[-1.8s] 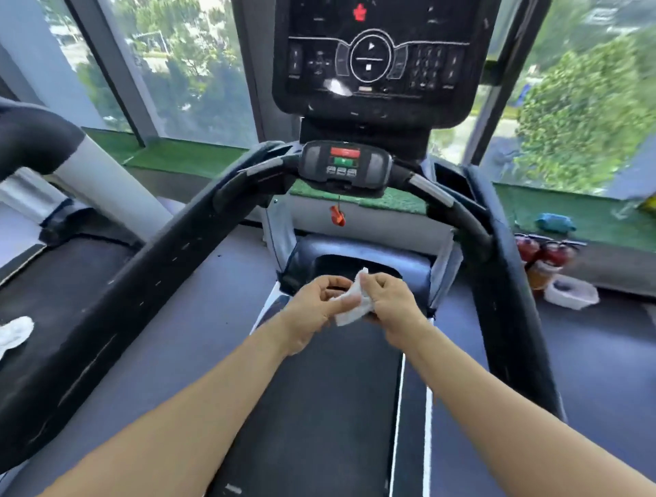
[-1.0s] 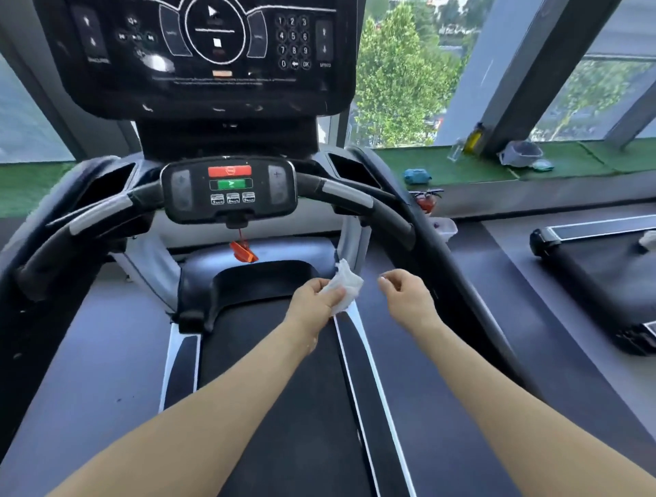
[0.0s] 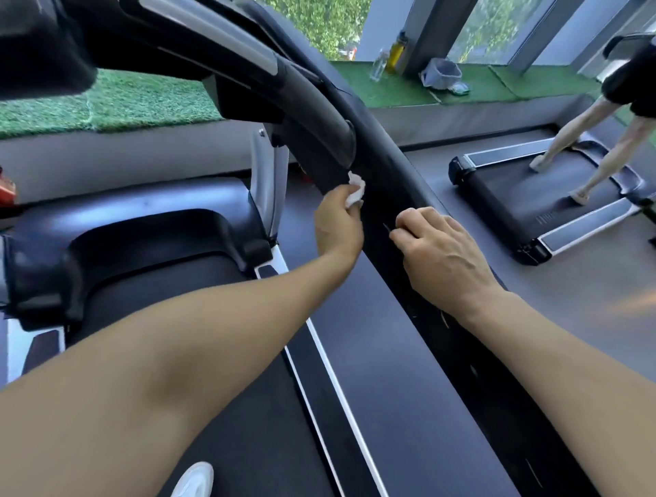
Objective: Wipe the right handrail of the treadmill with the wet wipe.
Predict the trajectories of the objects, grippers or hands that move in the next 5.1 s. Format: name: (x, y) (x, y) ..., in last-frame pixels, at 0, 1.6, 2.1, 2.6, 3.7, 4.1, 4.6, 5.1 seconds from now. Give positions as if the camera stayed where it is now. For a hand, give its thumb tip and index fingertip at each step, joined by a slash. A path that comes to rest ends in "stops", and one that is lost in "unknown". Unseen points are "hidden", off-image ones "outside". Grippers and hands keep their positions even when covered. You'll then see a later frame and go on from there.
white wet wipe: (355, 191) (341, 187) (345, 210) (365, 191) (367, 161) (384, 181) (396, 198) (375, 178)
left hand: (350, 195)/(355, 191) (351, 203)/(345, 182) (356, 223)/(349, 208) (384, 210)/(374, 195) (375, 188)/(363, 148) (384, 213)/(379, 168) (392, 198)/(391, 193) (366, 177)/(371, 182)
right hand: (418, 252)/(404, 246) (418, 254)/(402, 247) (416, 253)/(399, 247) (416, 250)/(398, 245) (452, 292)/(430, 265) (448, 296)/(427, 266) (451, 296)/(426, 267) (450, 299)/(424, 271)

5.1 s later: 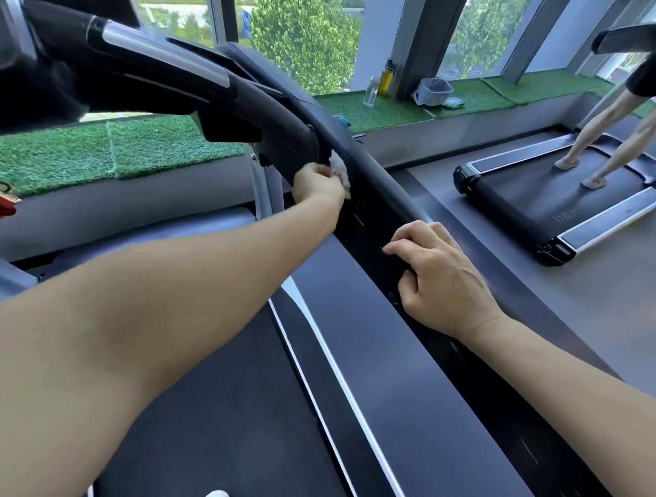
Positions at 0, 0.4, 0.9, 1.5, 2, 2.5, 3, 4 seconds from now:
white wet wipe: (339, 172) (339, 165) (332, 160) (368, 214) (342, 190) (335, 184) (328, 153) (405, 260)
left hand: (333, 173)/(336, 175) (329, 170)/(335, 167) (315, 176)/(327, 173) (360, 214)/(365, 220) (351, 212)/(345, 186) (345, 208)/(338, 180) (332, 174)/(333, 154) (421, 278)/(416, 249)
right hand: (413, 271)/(389, 249) (414, 272)/(390, 252) (410, 273)/(389, 255) (445, 307)/(420, 282) (406, 257)/(385, 239) (393, 245)/(374, 230) (395, 252)/(375, 237) (469, 338)/(443, 313)

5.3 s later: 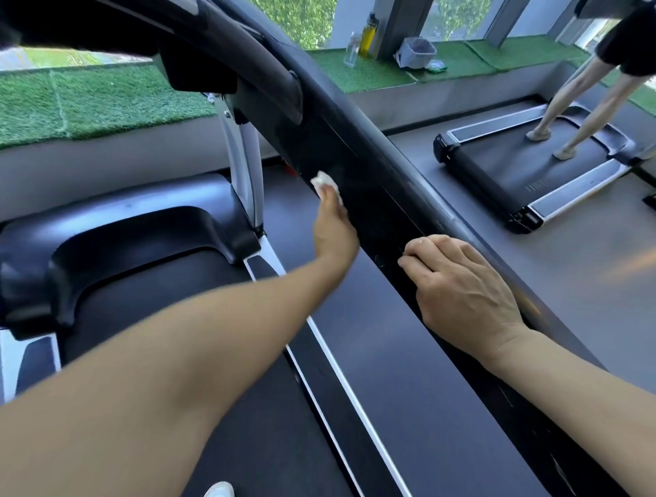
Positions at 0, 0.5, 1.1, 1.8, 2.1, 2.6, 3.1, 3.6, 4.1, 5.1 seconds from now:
white wet wipe: (326, 185) (336, 206) (367, 236) (405, 302) (374, 271) (361, 175) (355, 200) (395, 271) (382, 239) (502, 363)
left hand: (334, 198)/(328, 188) (348, 222)/(341, 202) (373, 249)/(392, 252) (415, 331)/(438, 319) (369, 297)/(374, 269) (327, 231)/(333, 201) (315, 216)/(324, 185) (333, 242)/(341, 207) (336, 247)/(345, 209) (389, 310)/(397, 257)
right hand: (434, 274)/(413, 266) (432, 277)/(411, 265) (451, 290)/(427, 284) (416, 300)/(407, 283) (382, 274)/(378, 274) (355, 208)/(341, 188) (361, 235)/(355, 217) (395, 312)/(385, 291) (386, 284)/(370, 260) (499, 418)/(470, 371)

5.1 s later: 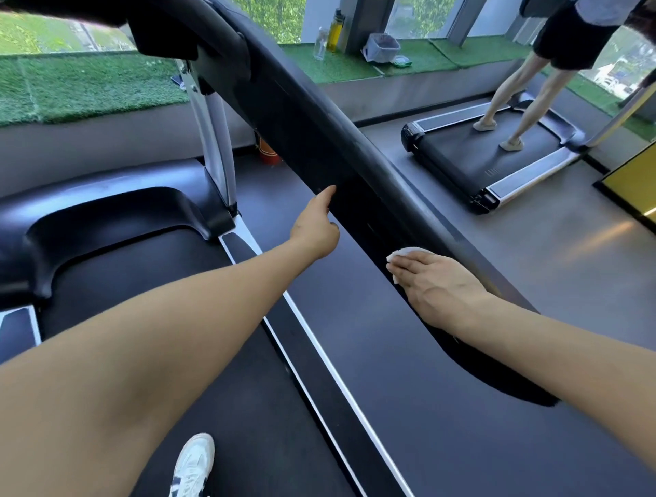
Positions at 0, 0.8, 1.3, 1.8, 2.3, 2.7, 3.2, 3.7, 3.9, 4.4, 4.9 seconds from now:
white wet wipe: (407, 254) (364, 217) (344, 181) (423, 283) (430, 337) (385, 305) (370, 271) (381, 231) (342, 180) (343, 188) (376, 226)
left hand: (323, 222)/(329, 181) (295, 187)/(303, 149) (294, 192)/(308, 151) (339, 272)/(352, 229) (410, 347)/(422, 325) (368, 301)/(368, 301) (378, 270)/(366, 271) (383, 235)/(387, 238) (345, 173)/(349, 189) (342, 185)/(345, 195) (378, 215)/(377, 232)
right hand: (403, 293)/(386, 266) (363, 253)/(345, 232) (339, 215)/(328, 193) (429, 321)/(426, 329) (432, 333)/(429, 335) (406, 318)/(406, 310) (400, 280)/(378, 269) (406, 248)/(399, 243) (410, 249)/(399, 248) (413, 250)/(405, 255) (461, 312)/(453, 317)

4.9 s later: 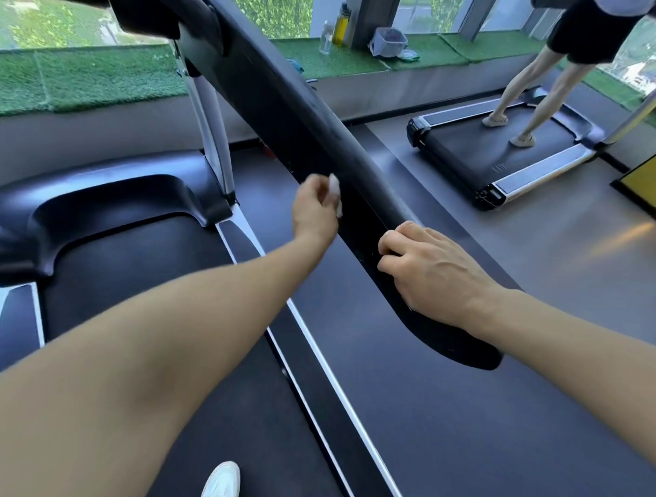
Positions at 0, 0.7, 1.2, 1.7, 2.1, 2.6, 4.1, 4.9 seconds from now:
white wet wipe: (334, 192) (367, 233) (347, 228) (334, 204) (365, 224) (405, 252) (399, 280) (396, 285)
left hand: (335, 181)/(335, 198) (360, 239)/(367, 244) (341, 236)/(348, 239) (324, 214)/(336, 210) (360, 224)/(365, 234) (399, 250)/(410, 267) (388, 279)/(402, 288) (386, 290)/(394, 296)
right hand: (411, 276)/(400, 279) (429, 295)/(416, 298) (413, 285)/(403, 290) (419, 288)/(408, 294) (472, 330)/(454, 343) (491, 367)/(479, 373) (496, 373)/(489, 382) (491, 375)/(482, 381)

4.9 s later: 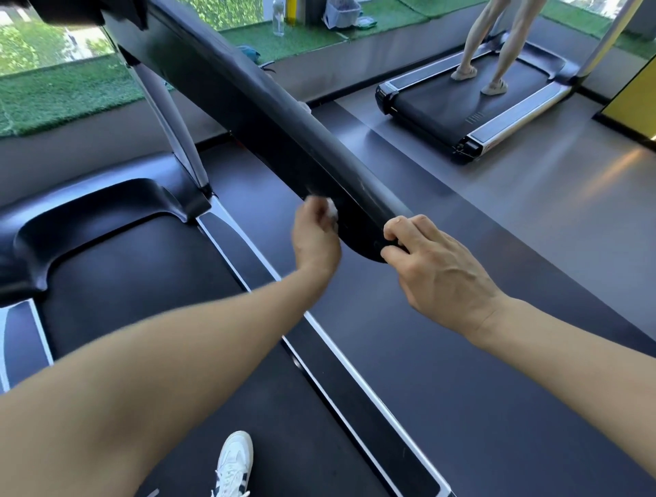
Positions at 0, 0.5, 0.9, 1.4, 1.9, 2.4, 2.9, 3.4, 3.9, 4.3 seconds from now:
white wet wipe: (331, 209) (332, 220) (335, 221) (360, 235) (388, 250) (361, 227) (357, 210) (370, 232) (343, 215) (293, 163)
left hand: (323, 215)/(331, 220) (325, 224)/(331, 228) (331, 213)/(338, 224) (358, 223)/(364, 240) (388, 232)/(390, 246) (371, 237)/(380, 239) (292, 222)/(302, 218) (314, 216)/(317, 199) (297, 216)/(303, 196) (287, 209)/(292, 196)
right hand: (418, 265)/(406, 269) (420, 264)/(407, 268) (432, 264)/(413, 265) (437, 269)/(414, 261) (433, 261)/(412, 255) (375, 249)/(358, 227) (371, 225)/(377, 243) (375, 243)/(383, 258) (361, 242)/(360, 250) (309, 207)/(312, 212)

